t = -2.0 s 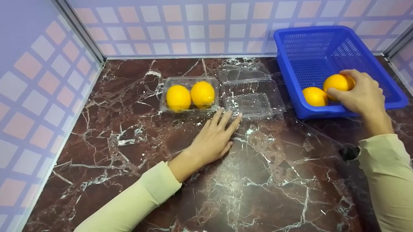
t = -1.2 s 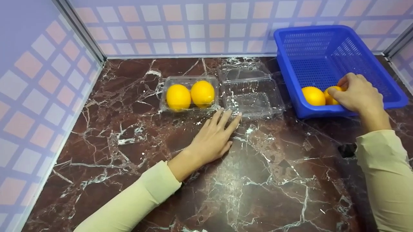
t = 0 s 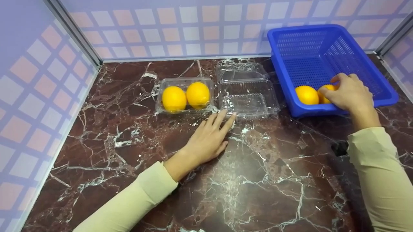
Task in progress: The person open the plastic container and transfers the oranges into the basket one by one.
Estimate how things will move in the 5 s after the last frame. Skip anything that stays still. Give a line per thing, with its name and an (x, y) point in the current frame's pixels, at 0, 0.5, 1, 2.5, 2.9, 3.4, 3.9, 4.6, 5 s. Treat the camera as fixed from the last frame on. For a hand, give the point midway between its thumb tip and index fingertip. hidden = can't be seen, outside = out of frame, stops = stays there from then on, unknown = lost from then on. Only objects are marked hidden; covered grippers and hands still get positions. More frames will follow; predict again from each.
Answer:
clear plastic clamshell container: (247, 94) (247, 94) (247, 94) (248, 91) (251, 89) (253, 88) stops
right hand: (325, 82) (324, 82) (325, 78) (252, 117) (257, 112) (259, 110) (255, 112) (230, 118) (212, 119)

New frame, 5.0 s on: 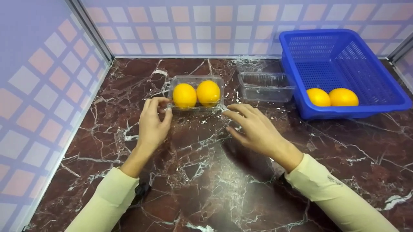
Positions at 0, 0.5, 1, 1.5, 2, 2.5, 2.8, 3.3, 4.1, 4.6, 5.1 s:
clear plastic clamshell container: (196, 93) (196, 93) (197, 94) (205, 96) (211, 101) stops
orange: (208, 93) (208, 93) (209, 93) (216, 95) (223, 99) stops
orange: (185, 96) (184, 96) (185, 96) (192, 100) (199, 105) stops
left hand: (167, 103) (164, 100) (168, 101) (176, 104) (184, 112) (182, 117) (186, 119) stops
right hand: (222, 117) (214, 112) (215, 116) (223, 119) (231, 123) (228, 120) (215, 120) (206, 118) stops

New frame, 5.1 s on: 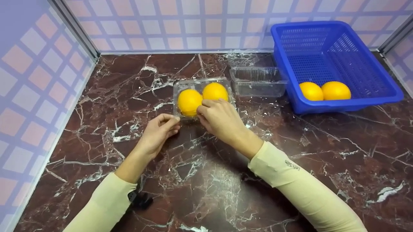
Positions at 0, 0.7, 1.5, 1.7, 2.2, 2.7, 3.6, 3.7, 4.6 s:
left hand: (178, 117) (190, 115) (212, 111) (212, 109) (214, 108) (211, 102) (194, 95) (193, 95) (195, 126)
right hand: (198, 113) (227, 98) (231, 111) (231, 111) (230, 110) (230, 110) (229, 109) (229, 109) (222, 95)

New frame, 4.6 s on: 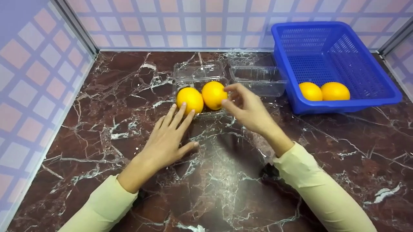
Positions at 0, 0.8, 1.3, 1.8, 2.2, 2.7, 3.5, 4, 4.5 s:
right hand: (221, 94) (203, 91) stops

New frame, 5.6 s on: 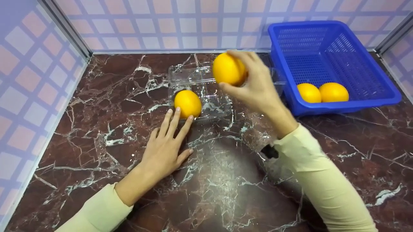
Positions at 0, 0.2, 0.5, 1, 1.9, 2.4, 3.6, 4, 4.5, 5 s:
orange: (229, 70) (246, 61) (271, 52) (295, 51) (301, 68) (298, 70) (296, 74) stops
right hand: (222, 67) (238, 57) (262, 47) (288, 43) (298, 57) (295, 63) (292, 66) (293, 66) (299, 59) (279, 46)

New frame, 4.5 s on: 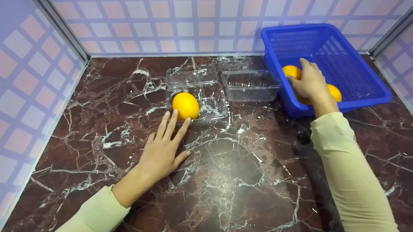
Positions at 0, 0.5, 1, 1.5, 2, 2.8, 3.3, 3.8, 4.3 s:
orange: (185, 106) (185, 106) (185, 106) (185, 106) (184, 105) (183, 104) (185, 99) (193, 87) (223, 67)
right hand: (294, 62) (274, 49) (212, 75) (184, 99) (173, 101) (174, 101) (175, 97) (185, 86) (215, 67)

